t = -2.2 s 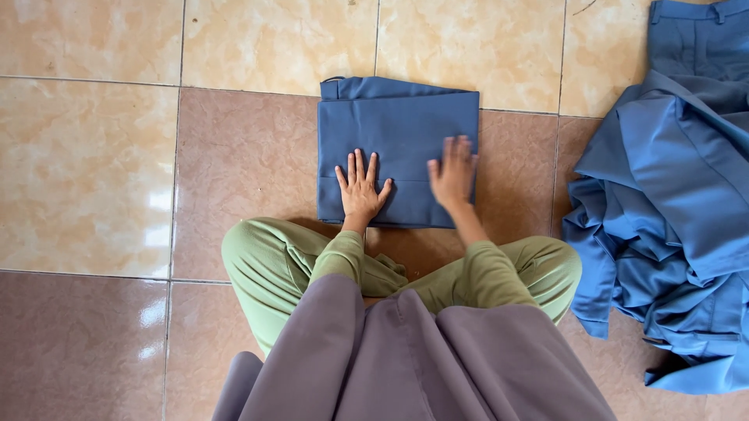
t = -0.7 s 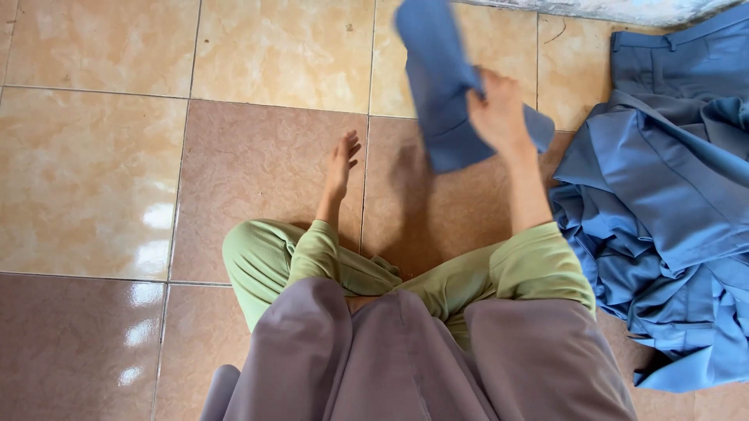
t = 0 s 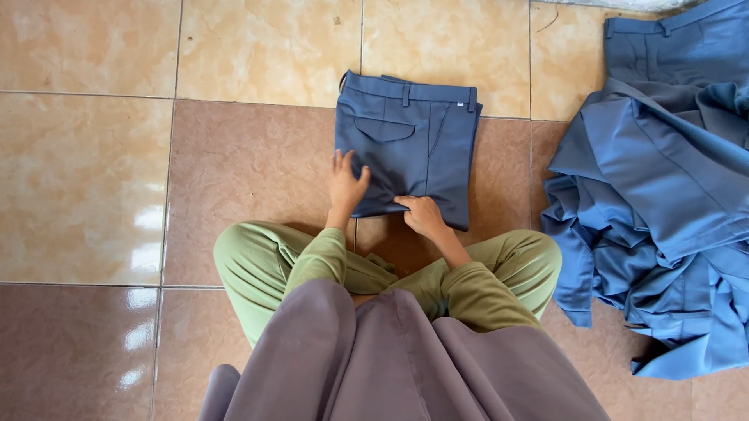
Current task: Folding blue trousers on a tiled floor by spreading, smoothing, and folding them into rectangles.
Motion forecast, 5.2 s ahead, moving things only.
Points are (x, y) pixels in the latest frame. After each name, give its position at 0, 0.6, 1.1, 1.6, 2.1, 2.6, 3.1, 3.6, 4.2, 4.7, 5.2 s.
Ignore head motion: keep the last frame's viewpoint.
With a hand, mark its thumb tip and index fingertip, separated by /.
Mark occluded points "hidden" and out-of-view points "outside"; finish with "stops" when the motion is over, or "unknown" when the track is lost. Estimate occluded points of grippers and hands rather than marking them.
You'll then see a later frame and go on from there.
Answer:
blue trousers: (406, 150) (404, 157) (408, 158) (416, 153) (417, 153) (391, 152) (392, 154) (392, 154) (394, 161) (368, 149) (210, 174)
left hand: (367, 170)/(352, 153) (395, 194)/(380, 166) (349, 167)/(333, 155) (359, 145)/(349, 143) (367, 157)/(352, 159) (342, 163)/(325, 160) (377, 177)/(373, 153) (353, 178)/(337, 155) (355, 161)/(343, 168) (318, 147)/(318, 149) (145, 207)/(152, 206)
right hand: (411, 213)/(394, 200) (411, 179)/(423, 156) (458, 159)/(477, 151) (473, 148)/(483, 141) (462, 165)/(481, 161) (432, 161)/(454, 145) (382, 177)/(393, 154) (415, 176)/(432, 154) (431, 165)/(446, 165) (413, 137)/(419, 136) (257, 134)/(265, 121)

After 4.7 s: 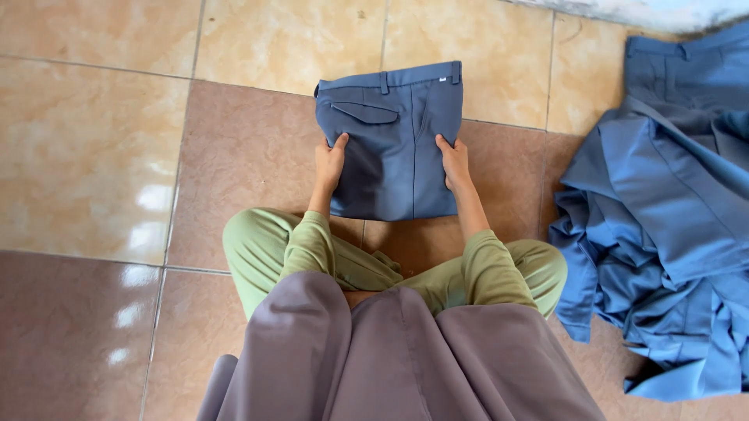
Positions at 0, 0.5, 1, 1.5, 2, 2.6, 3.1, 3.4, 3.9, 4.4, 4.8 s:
blue trousers: (392, 143) (235, 150) (116, 304) (156, 329) (146, 325) stops
left hand: (343, 135)/(342, 138) (171, 175)/(177, 176) (67, 367)/(77, 362) (157, 371)/(151, 397) (167, 349)/(132, 369) unknown
right hand: (438, 135)/(443, 136) (285, 115)/(294, 104) (122, 246)/(125, 243) (209, 281)/(202, 250) (171, 322)/(145, 303) (195, 316)/(177, 298) (190, 286)/(169, 267) (196, 215)/(179, 188) (289, 151)/(290, 122) (400, 139)/(412, 113) (480, 159)/(505, 133)

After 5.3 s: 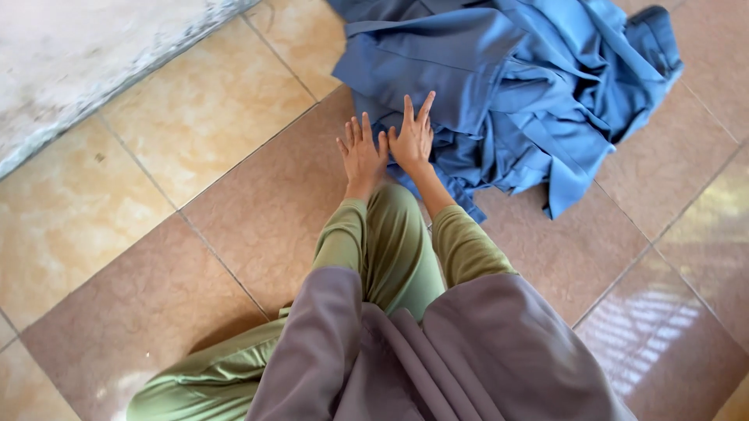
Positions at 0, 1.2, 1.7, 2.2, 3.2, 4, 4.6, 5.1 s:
blue trousers: (433, 70) (408, 121) (379, 116) (397, 128) (366, 125) (268, 166) (150, 260) (223, 253)
left hand: (382, 135)/(363, 114) (391, 151)/(398, 152) (341, 115)/(352, 98) (361, 141)/(372, 137) (307, 132)/(295, 142) (208, 186)/(203, 181) (126, 303)/(124, 293) (179, 293)/(150, 287)
right hand: (392, 129)/(407, 95) (424, 98)/(402, 105) (365, 150)/(363, 135) (463, 69)/(442, 71) (447, 95)/(414, 129) (326, 131)/(330, 126) (177, 196)/(198, 200) (235, 217)/(263, 192)

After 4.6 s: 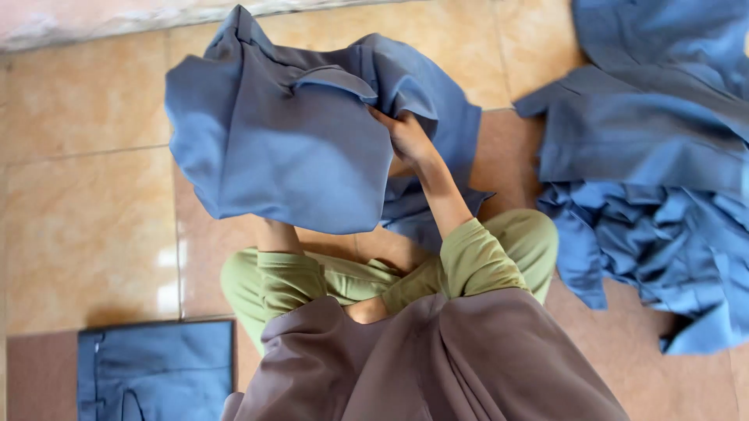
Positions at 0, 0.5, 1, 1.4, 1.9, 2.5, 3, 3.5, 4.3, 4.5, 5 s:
blue trousers: (310, 140) (344, 173) (350, 163) (357, 177) (375, 181) (366, 193) (361, 186) (348, 192) (343, 176) (357, 142) (341, 160)
left hand: (261, 159)/(265, 150) (292, 180)/(274, 160) (339, 169)/(328, 161) (367, 239)/(364, 236) (361, 160)/(336, 145) (337, 202)/(310, 186) (299, 193)/(301, 160) (365, 183)/(350, 161) (288, 125)/(295, 100) (276, 53)/(247, 22) (212, 139)/(200, 133)
right hand: (370, 106)/(374, 120) (374, 153)/(401, 149) (414, 138)/(428, 140) (399, 167)/(403, 160) (412, 190)/(431, 187) (416, 153)/(413, 148) (418, 159)/(392, 148) (354, 171)/(352, 159) (392, 131)/(398, 128) (404, 102)/(399, 78) (361, 196)/(363, 173)

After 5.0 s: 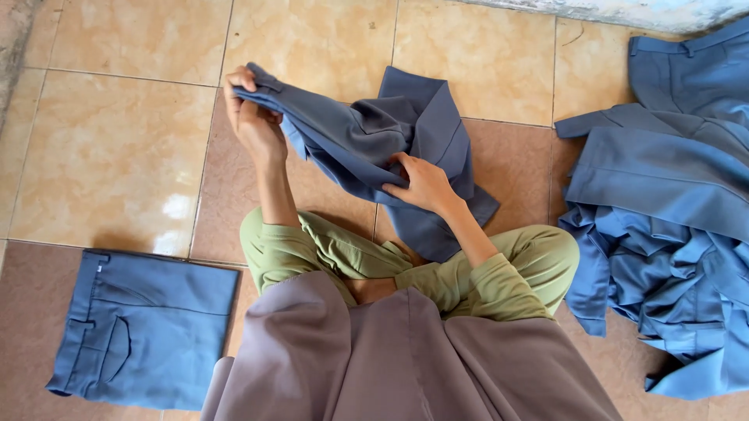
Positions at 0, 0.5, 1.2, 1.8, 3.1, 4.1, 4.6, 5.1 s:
blue trousers: (380, 146) (365, 156) (362, 160) (376, 133) (373, 74) (380, 123) (353, 107) (341, 143)
left hand: (260, 98)/(252, 89) (235, 118)/(215, 114) (233, 119)/(209, 112) (230, 99)/(216, 94) (190, 93)/(178, 87) (329, 123)/(336, 135) (225, 107)/(233, 113) (215, 125)/(225, 139)
right hand: (388, 187)/(395, 164) (418, 226)/(435, 225) (364, 216)/(366, 198) (462, 108)/(470, 101) (494, 147)/(501, 131) (421, 168)/(426, 160) (474, 108)/(490, 96) (456, 161)/(459, 158)

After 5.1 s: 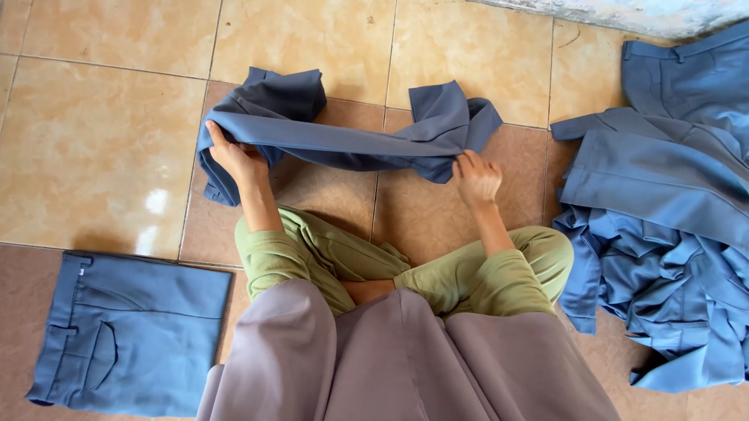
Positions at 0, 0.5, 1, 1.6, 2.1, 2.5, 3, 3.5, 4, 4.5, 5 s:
blue trousers: (339, 138) (347, 149) (343, 135) (334, 136) (332, 136) (373, 153) (347, 144) (303, 127) (334, 87) (335, 137) (338, 134)
left hand: (207, 119)/(218, 133) (278, 136)/(274, 159) (348, 123)/(346, 131) (329, 115)/(338, 107) (276, 115)/(282, 107) (354, 175)/(357, 187) (290, 156)/(284, 168) (234, 156)/(228, 167) (282, 98)/(288, 92) (277, 178)/(276, 179) (371, 181)/(357, 151)
right hand: (457, 158)/(460, 155) (438, 167)/(439, 160) (449, 151)/(449, 147) (426, 156)/(448, 143) (476, 166)/(486, 153) (578, 156)/(576, 151) (499, 179)/(485, 176) (449, 138)/(437, 138) (560, 74)/(566, 55) (482, 197)/(479, 187) (487, 203)/(485, 187)

